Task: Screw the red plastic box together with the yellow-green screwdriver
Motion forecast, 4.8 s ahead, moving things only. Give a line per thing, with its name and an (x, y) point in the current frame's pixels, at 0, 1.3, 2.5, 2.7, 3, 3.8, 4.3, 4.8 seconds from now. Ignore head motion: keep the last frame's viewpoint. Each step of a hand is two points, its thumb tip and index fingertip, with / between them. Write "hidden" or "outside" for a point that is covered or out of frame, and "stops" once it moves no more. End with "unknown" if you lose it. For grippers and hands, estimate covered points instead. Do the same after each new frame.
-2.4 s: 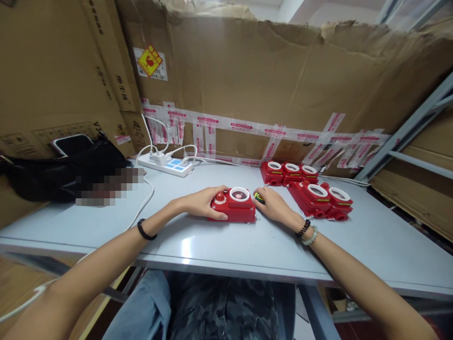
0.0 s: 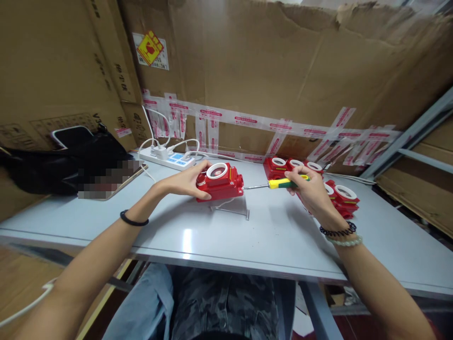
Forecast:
red plastic box with white ring: (219, 181) (233, 187) (229, 186) (232, 192) (234, 200) (235, 205) stops
yellow-green screwdriver: (277, 184) (278, 199) (259, 240) (261, 243) (300, 196) (273, 189) (272, 188) (264, 184)
small metal hammer on a chain: (234, 210) (240, 209) (236, 246) (236, 246) (243, 247) stops
left hand: (212, 197)/(216, 174) (223, 205)/(229, 178) (218, 201)/(224, 177) (220, 206)/(227, 183) (225, 214)/(233, 190) (241, 220)/(249, 193) stops
right hand: (284, 173)/(294, 177) (259, 199)/(260, 203) (261, 251)/(263, 246) (261, 259)/(261, 252) (274, 189)/(286, 200) (278, 154)/(286, 173) (277, 154)/(283, 170) (255, 167)/(264, 170)

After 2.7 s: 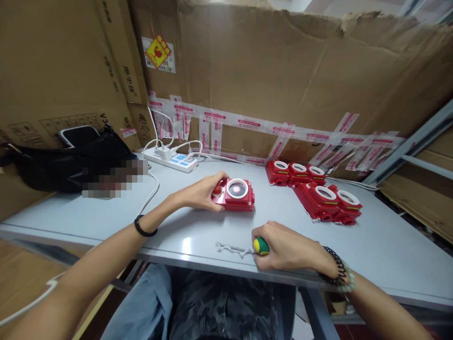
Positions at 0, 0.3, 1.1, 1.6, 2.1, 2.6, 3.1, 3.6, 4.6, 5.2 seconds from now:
red plastic box with white ring: (234, 195) (236, 203) (238, 208) stops
yellow-green screwdriver: (263, 246) (304, 201) (276, 193) (275, 192) (267, 188) (266, 188) (271, 185) (267, 185) stops
left hand: (223, 209)/(230, 185) (227, 217)/(236, 192) (243, 223)/(251, 196) stops
right hand: (262, 263)/(263, 256) (277, 194)/(289, 204) (282, 159)/(289, 177) (281, 158)/(286, 175) (259, 171)/(268, 175) (255, 177)/(269, 179) (261, 169)/(287, 171) (263, 177)/(270, 176) (264, 181)/(267, 175) (265, 189)/(262, 177)

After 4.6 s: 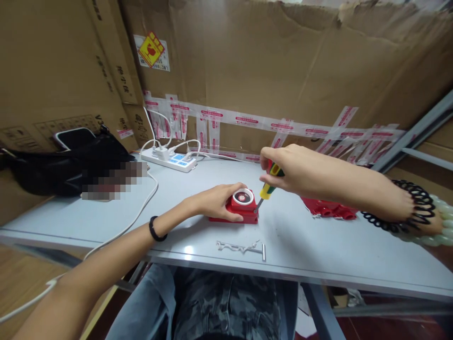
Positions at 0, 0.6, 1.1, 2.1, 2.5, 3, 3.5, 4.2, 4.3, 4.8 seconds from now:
small silver screw: hidden hidden hidden hidden hidden hidden hidden (255, 217) (253, 222) (248, 227)
left hand: (242, 221)/(249, 194) (243, 222)/(249, 195) (243, 222)/(249, 195) (243, 222)/(249, 195) (243, 221)/(249, 195) (243, 221)/(250, 195) (243, 221)/(249, 195) (243, 220)/(249, 194) (243, 222)/(251, 191) (250, 232)/(243, 224)
right hand: (262, 178)/(265, 172) (263, 186)/(259, 174) (261, 173)/(267, 167) (260, 176)/(267, 168) (261, 171)/(270, 168) (268, 173)/(266, 163) (267, 176)/(269, 165) (271, 172)/(271, 161) (269, 179)/(270, 168) (268, 182)/(270, 173)

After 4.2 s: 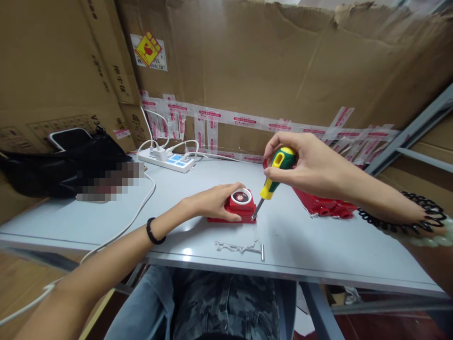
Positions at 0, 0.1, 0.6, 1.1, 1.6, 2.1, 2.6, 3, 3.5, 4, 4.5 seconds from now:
yellow-green screwdriver: (272, 181) (271, 185) (269, 193) (280, 165) (266, 168) (258, 172) (261, 170) (260, 169) (259, 171) (262, 169) (264, 168)
small silver screw: (253, 217) (251, 222) (246, 227) hidden hidden hidden hidden hidden hidden hidden hidden
left hand: (242, 221)/(248, 195) (242, 222)/(249, 191) (248, 232)/(242, 225) (244, 217)/(248, 187) (242, 219)/(246, 192) stops
right hand: (269, 173)/(269, 162) (267, 179)/(268, 168) (267, 183)/(268, 174) (275, 149)/(279, 148) (264, 153)/(268, 153) (249, 154)/(262, 156) (257, 165)/(262, 161) (259, 164)/(259, 162) (256, 168)/(258, 159) (255, 155)/(266, 154) (262, 156)/(260, 143)

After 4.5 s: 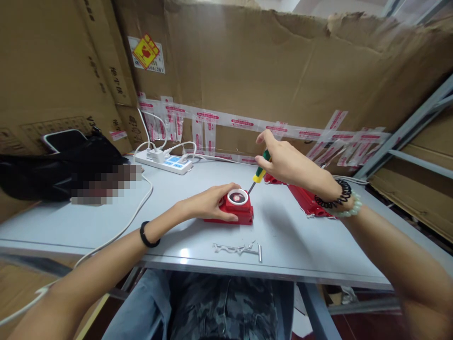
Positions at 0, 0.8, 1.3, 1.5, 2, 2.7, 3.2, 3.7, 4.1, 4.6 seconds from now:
right hand: (259, 158)/(257, 145) (256, 159)/(255, 143) (252, 161)/(257, 156) (253, 163)/(258, 159) (254, 158)/(259, 156) (256, 163)/(255, 150) (252, 165)/(257, 150) (251, 163)/(257, 151) (252, 163)/(257, 147) (251, 162)/(254, 145)

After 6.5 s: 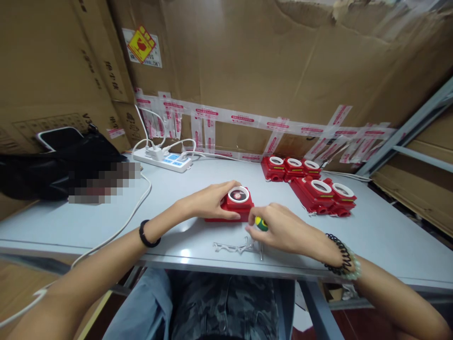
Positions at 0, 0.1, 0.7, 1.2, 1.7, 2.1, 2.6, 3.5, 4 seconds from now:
yellow-green screwdriver: (262, 224) (273, 210) (284, 191) (272, 183) (272, 180) (272, 180) (273, 179) (268, 181) (268, 181)
left hand: (240, 219)/(244, 192) (244, 217)/(243, 185) (236, 195)/(236, 175) (251, 217)/(249, 178) (249, 221)/(249, 183) stops
right hand: (250, 227)/(254, 230) (255, 210)/(256, 213) (276, 169)/(280, 151) (265, 164)/(271, 163) (268, 157)/(273, 160) (268, 159)/(273, 162) (269, 158)/(273, 162) (263, 156)/(266, 160) (261, 170)/(265, 165)

